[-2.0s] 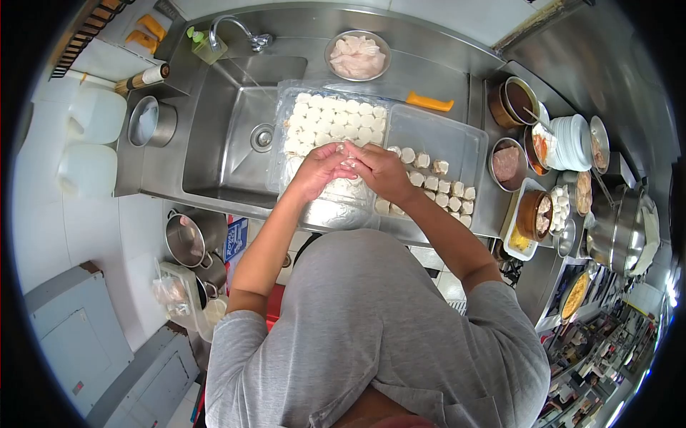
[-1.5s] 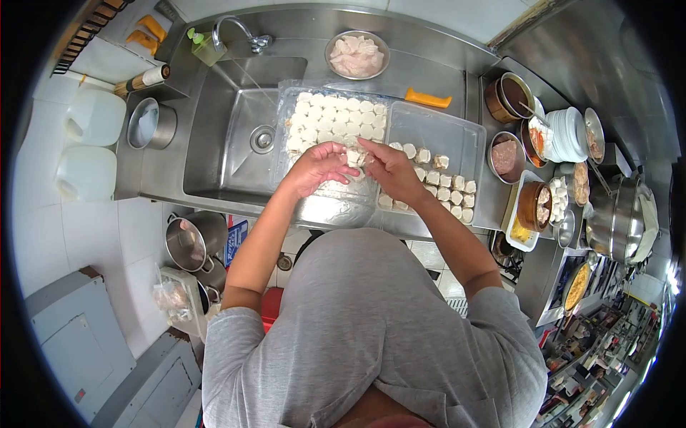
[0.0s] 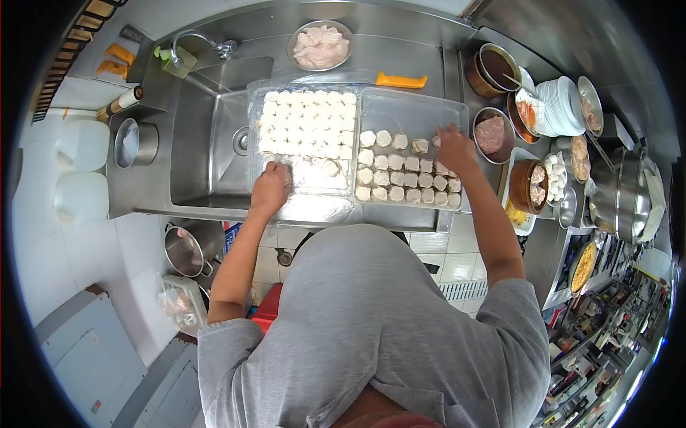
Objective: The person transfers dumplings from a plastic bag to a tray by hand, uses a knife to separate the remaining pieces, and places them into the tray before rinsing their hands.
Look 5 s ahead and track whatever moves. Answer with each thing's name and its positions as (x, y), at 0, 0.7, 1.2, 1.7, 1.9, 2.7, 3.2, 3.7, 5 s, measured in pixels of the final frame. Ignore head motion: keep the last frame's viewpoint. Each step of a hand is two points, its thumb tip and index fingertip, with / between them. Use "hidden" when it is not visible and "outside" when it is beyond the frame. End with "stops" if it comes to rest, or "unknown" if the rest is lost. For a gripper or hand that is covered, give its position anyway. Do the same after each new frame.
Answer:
white dumpling: (283, 167) (335, 139) (372, 121) stops
white dumpling: (330, 168) hidden hidden (397, 117) (397, 121) stops
left hand: (286, 187)/(284, 173) (379, 126)/(379, 112) (287, 126)/(284, 116) (271, 162)/(268, 153) (276, 155)/(273, 147) (210, 94)/(215, 92) (220, 85)/(231, 86) (212, 96)/(220, 94) (175, 151)/(177, 146)
right hand: (444, 146)/(444, 133) (426, 150)/(429, 141) (330, 180)/(325, 170) (399, 126)/(401, 112) (399, 127)/(398, 113) (223, 45)/(228, 50) (217, 80)/(217, 81) (212, 97)/(219, 97) (204, 131)/(205, 125)

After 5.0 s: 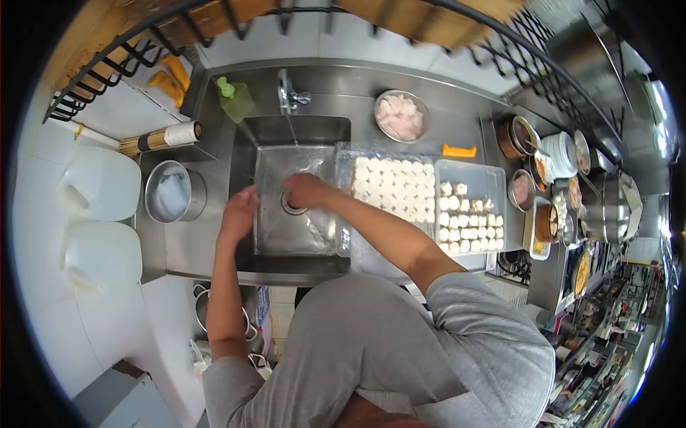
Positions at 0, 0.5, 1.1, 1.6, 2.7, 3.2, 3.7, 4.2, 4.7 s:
plastic-lined tray of stuck-together dumplings: (389, 203) (389, 203) (389, 203) (389, 203) (379, 214) (374, 213) (402, 209) stops
left hand: (261, 213)/(259, 207) (322, 264)/(318, 254) (337, 198)/(339, 186) (346, 188)/(341, 185) (344, 188)/(342, 186) (343, 185)/(338, 184) (413, 197)/(412, 195) (480, 216)/(479, 202) (488, 207)/(489, 197)
right hand: (282, 191)/(280, 184) (430, 278)/(436, 278) (473, 164)/(474, 155) (465, 152)/(465, 145) (482, 174)/(484, 165) (483, 183)/(485, 174) (462, 206)/(456, 199) (490, 213)/(487, 210) (507, 208)/(506, 205)

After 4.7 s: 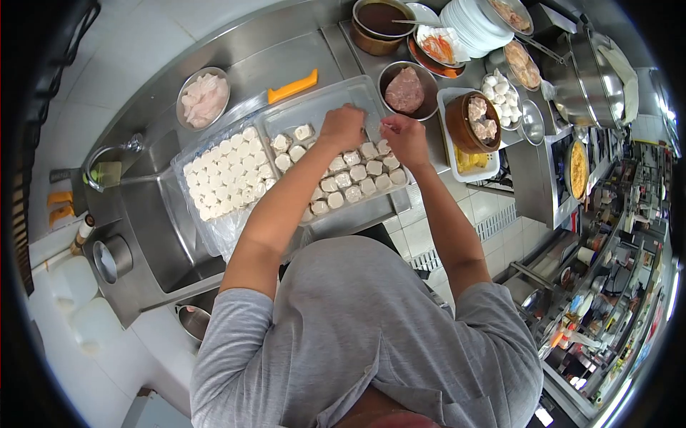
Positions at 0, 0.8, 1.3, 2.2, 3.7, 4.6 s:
dumpling with exposed pink filling: (355, 126) (355, 118) (354, 120) (357, 119) hidden (349, 140)
left hand: (360, 135)/(358, 120) (348, 113)/(358, 107) (355, 115)/(355, 109) (353, 121)/(359, 121) (197, 213)/(194, 208) (210, 219)/(198, 206)
right hand: (382, 127)/(384, 122) (381, 128)/(379, 125) (376, 123)/(376, 120) (376, 123)/(377, 106) (326, 134)/(328, 126) (288, 87)/(284, 85)

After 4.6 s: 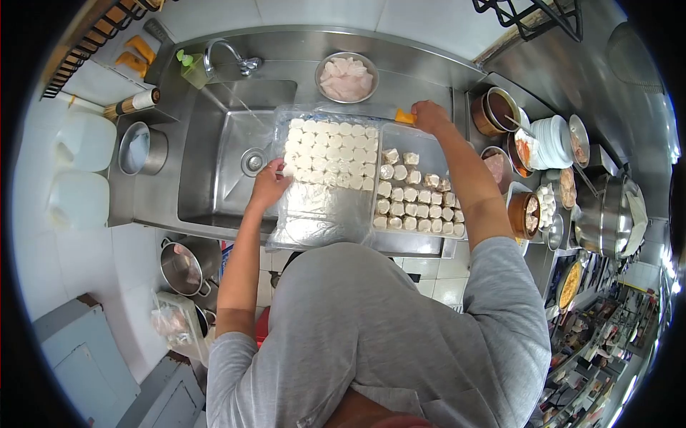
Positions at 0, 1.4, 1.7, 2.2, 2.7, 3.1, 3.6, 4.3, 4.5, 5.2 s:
knife with orange handle: (399, 116) (302, 150) (296, 153) (290, 153) (284, 157) (269, 167) (298, 152) (284, 151) (284, 150) (265, 157)
right hand: (419, 118)/(414, 114) (324, 154)/(339, 146) (321, 150)/(331, 148) (319, 145)/(324, 146) (297, 163)/(303, 153) (288, 169)/(291, 168) (311, 148)/(320, 139) (308, 151)/(315, 154) (307, 149)/(313, 153) (288, 171)/(294, 172)

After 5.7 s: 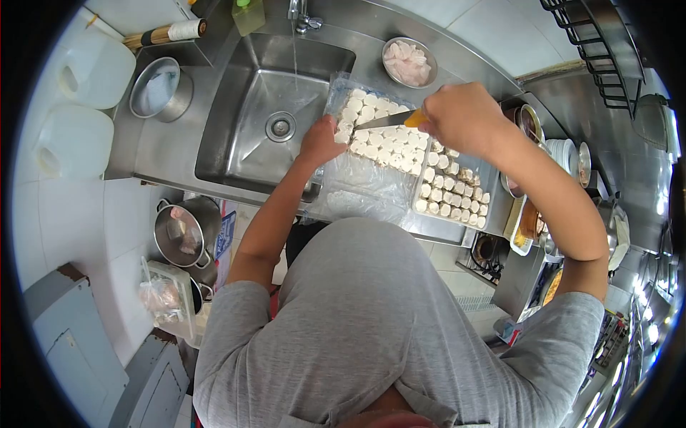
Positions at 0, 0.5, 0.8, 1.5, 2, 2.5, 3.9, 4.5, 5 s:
knife with orange handle: (411, 118) (443, 100) (442, 118) (434, 143) (433, 145) (432, 144) (444, 145) (446, 131) (439, 130)
left hand: (344, 146)/(333, 128) (345, 139)/(336, 110) (341, 134)/(334, 107) (353, 158)/(347, 148) stops
right hand: (436, 123)/(440, 120) (474, 108)/(474, 110) (480, 134)/(480, 133) (464, 160)/(461, 143) (468, 161)/(470, 162) (468, 160)/(470, 161) (468, 155)/(471, 152) (476, 145)/(475, 145) (470, 146)/(468, 147)

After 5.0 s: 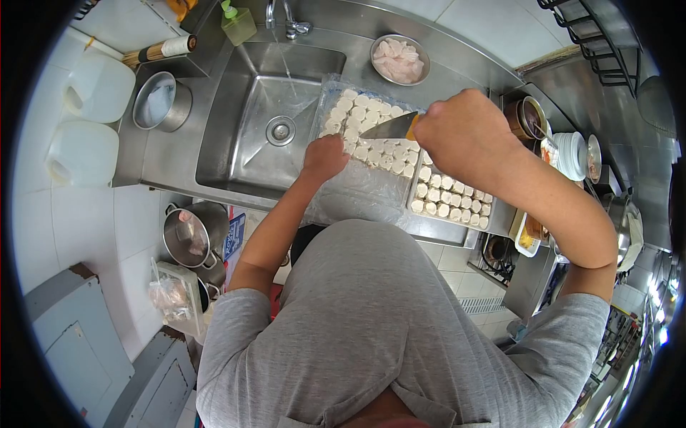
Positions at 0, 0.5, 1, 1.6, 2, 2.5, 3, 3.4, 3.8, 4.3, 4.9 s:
knife with orange handle: (411, 126) (396, 126) (419, 133) (428, 114) (419, 110) (389, 111) (403, 108) (415, 114) (372, 118) (377, 112) (420, 136)
right hand: (445, 141)/(444, 143) (432, 140)/(431, 143) (433, 140)/(443, 134) (453, 120)/(457, 120) (440, 119)/(453, 115) (426, 115)/(424, 114) (418, 107)/(427, 101) (440, 122)/(443, 119) (404, 144)/(403, 145) (413, 125)/(411, 129) (456, 157)/(462, 151)

